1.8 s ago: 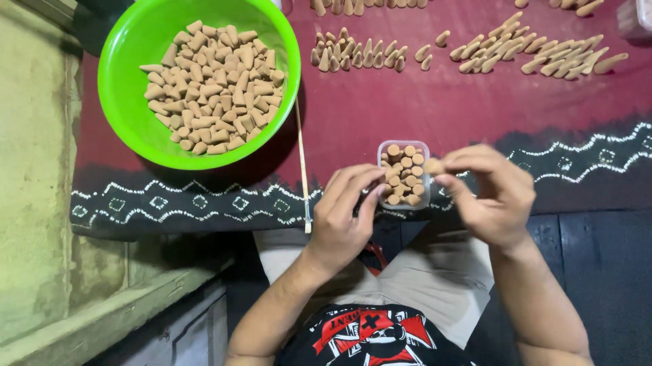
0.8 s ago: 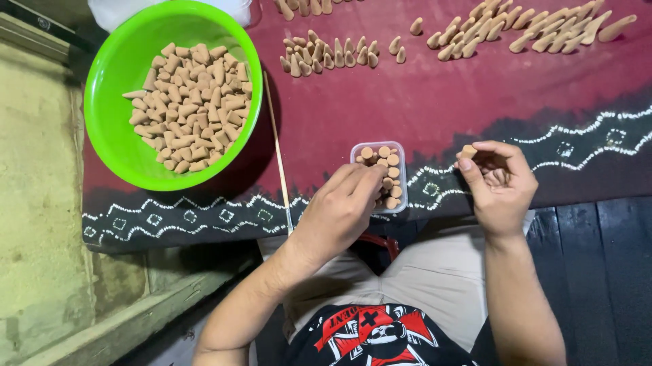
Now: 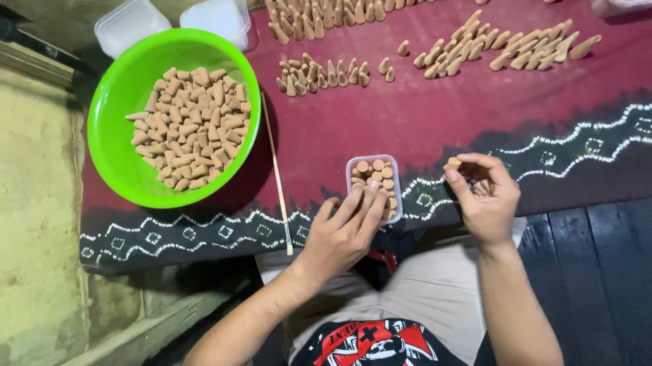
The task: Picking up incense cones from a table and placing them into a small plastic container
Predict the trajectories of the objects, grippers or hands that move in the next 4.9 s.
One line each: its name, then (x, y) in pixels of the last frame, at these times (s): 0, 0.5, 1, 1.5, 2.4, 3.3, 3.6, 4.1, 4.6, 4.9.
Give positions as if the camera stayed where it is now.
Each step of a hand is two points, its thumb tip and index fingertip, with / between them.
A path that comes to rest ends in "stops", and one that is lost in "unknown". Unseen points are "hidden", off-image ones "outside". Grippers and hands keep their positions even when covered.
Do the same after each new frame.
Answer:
tan incense cone: (452, 164) (452, 161) (451, 165) (366, 161) hidden hidden hidden hidden hidden hidden
left hand: (382, 214)/(385, 190) (373, 209)/(389, 195) (374, 209)/(377, 202) (368, 218)/(367, 206) (361, 217)/(357, 200) (377, 216)/(359, 184) (377, 214)/(361, 184) (393, 226)/(363, 169) (394, 217)/(368, 157) (395, 216)/(368, 160)
right hand: (449, 166)/(460, 153) (448, 166)/(460, 152) (448, 170)/(460, 160) (371, 173)/(370, 172) (363, 177)/(368, 177) (369, 221)/(369, 187) (370, 220)/(368, 190) (418, 190)/(426, 143) (435, 160)/(439, 135) (435, 158)/(440, 135)

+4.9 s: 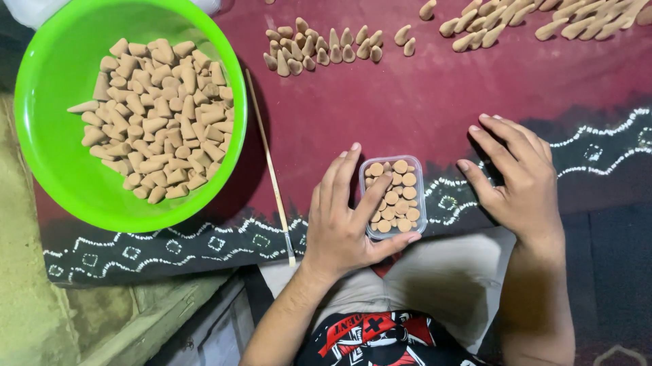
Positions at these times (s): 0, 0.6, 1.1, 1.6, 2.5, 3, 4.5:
tan incense cone: hidden hidden hidden hidden (510, 24) (426, 152) hidden
left hand: (419, 236)/(388, 170) (425, 240)/(387, 175) (426, 239)/(384, 173) (429, 240)/(381, 182) (427, 241)/(379, 177) (422, 241)/(376, 177) (423, 245)/(369, 182)
right hand: (462, 158)/(472, 132) (463, 157)/(472, 132) (493, 126)/(499, 95) (506, 35)/(511, 9) (531, 18)/(534, 12) (436, 143)/(441, 145) (387, 197)/(379, 185)

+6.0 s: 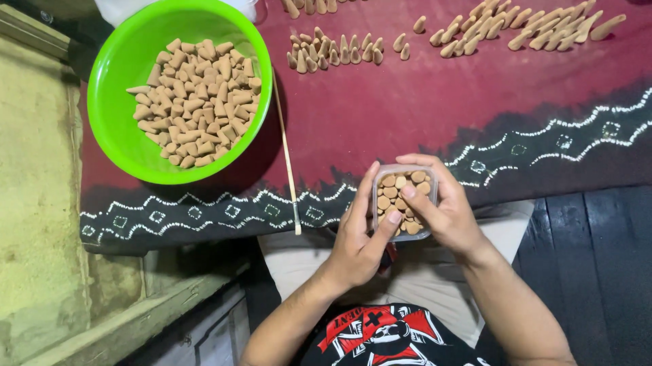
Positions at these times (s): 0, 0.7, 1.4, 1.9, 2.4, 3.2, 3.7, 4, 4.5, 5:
small clear plastic container: (403, 202) (385, 198) (386, 197) (387, 199) (383, 193) (388, 193) (391, 193) (377, 184) (371, 171) (372, 162)
tan incense cone: (401, 182) (384, 179) (385, 177) (385, 180) (381, 172) (386, 171) (389, 172) (370, 163) (370, 149) hidden
left hand: (393, 215)/(374, 164) (370, 195)/(357, 155) (370, 191)/(360, 152) (381, 211)/(364, 155) (379, 218)/(359, 150) (376, 210)/(362, 153) (388, 219)/(364, 154) (376, 203)/(346, 147) (380, 192)/(344, 137) (377, 185)/(352, 133)
right hand: (406, 192)/(401, 159) (392, 189)/(384, 156) (392, 184)/(381, 157) (385, 189)/(383, 157) (383, 208)/(391, 148) (397, 185)/(396, 141) (398, 175)/(391, 145) (380, 211)/(391, 146) (393, 195)/(398, 145) (402, 176)/(400, 149)

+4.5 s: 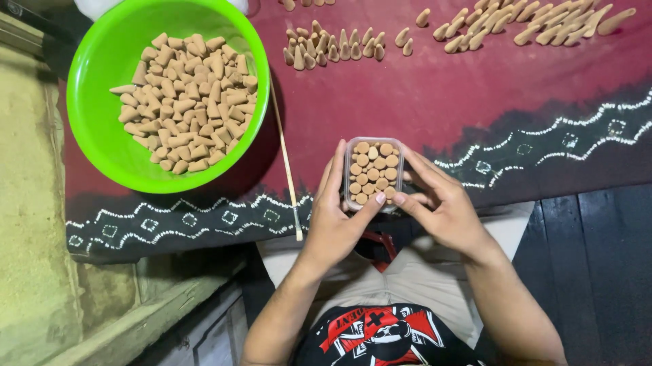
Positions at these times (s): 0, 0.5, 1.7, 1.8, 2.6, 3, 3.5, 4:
tan incense cone: hidden hidden (411, 144) (420, 163) (375, 175) hidden hidden hidden
left hand: (385, 198)/(346, 140) (381, 190)/(355, 137) (373, 187)/(369, 191) (373, 188)/(369, 192) (369, 194)/(365, 182) (366, 197)/(363, 181) (366, 201)/(361, 178) (379, 213)/(351, 175)
right hand: (396, 199)/(402, 147) (405, 179)/(403, 150) (415, 132)/(420, 127) (418, 168)/(415, 156) (386, 186)/(379, 180) (388, 190)/(371, 186) (379, 203)/(373, 194) (387, 224)/(386, 170)

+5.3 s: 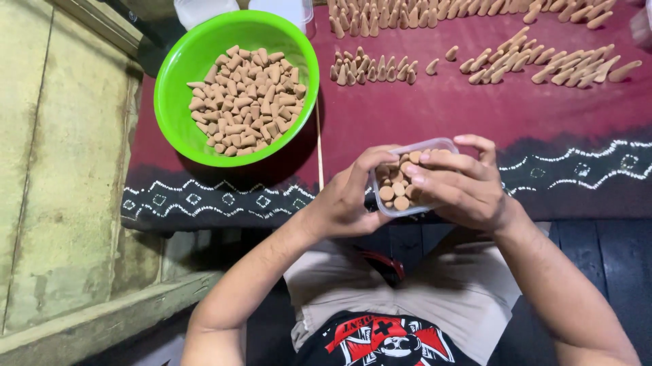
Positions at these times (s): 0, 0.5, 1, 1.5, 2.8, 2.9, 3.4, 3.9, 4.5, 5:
small clear plastic container: (416, 178) (398, 134) (393, 139) (395, 142) (399, 139) (401, 143) (407, 149) (401, 138) (398, 137) (396, 135)
tan incense cone: hidden hidden hidden hidden (467, 67) (460, 83) (415, 129) (399, 121) hidden hidden
left hand: (403, 203)/(396, 158) (384, 164)/(383, 124) (385, 158)/(379, 121) (384, 152)/(373, 134) (385, 162)/(379, 128) (386, 168)/(382, 129) (385, 178)/(390, 133) (392, 158)/(384, 130) (392, 158)/(383, 127) (391, 154)/(383, 123)
right hand: (420, 194)/(410, 182) (401, 152)/(395, 123) (393, 163)/(392, 120) (408, 174)/(409, 136) (469, 66)/(479, 63) (459, 86)/(469, 79) (424, 132)/(423, 120) (409, 133)/(403, 127) (398, 137)/(395, 131) (392, 139)/(395, 135)

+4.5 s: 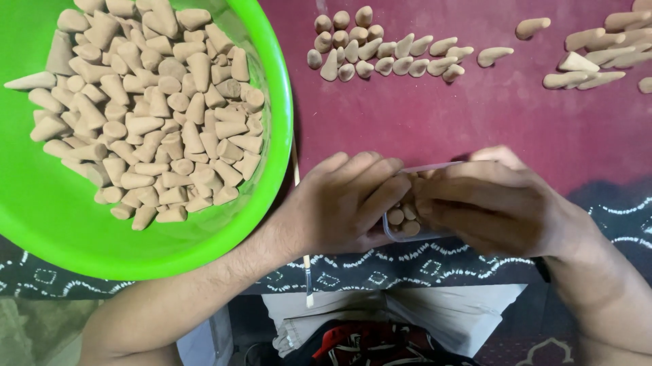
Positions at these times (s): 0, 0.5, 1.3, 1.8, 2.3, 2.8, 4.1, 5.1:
small clear plastic container: (428, 201) (426, 204) (422, 203) (422, 204) (426, 204) (427, 205) (446, 194) (418, 197)
left hand: (414, 232)/(403, 181) (416, 232)/(407, 182) (411, 227)/(402, 182) (403, 226)/(400, 183) (402, 218)/(398, 186) (403, 221)/(402, 184) (425, 260)/(415, 148) (403, 199)/(403, 157)
right hand: (432, 215)/(429, 207) (422, 216)/(426, 209) (435, 212)/(426, 208) (421, 208)/(428, 201) (428, 204)/(432, 200) (418, 217)/(429, 196) (442, 199)/(435, 142) (449, 193)/(417, 140)

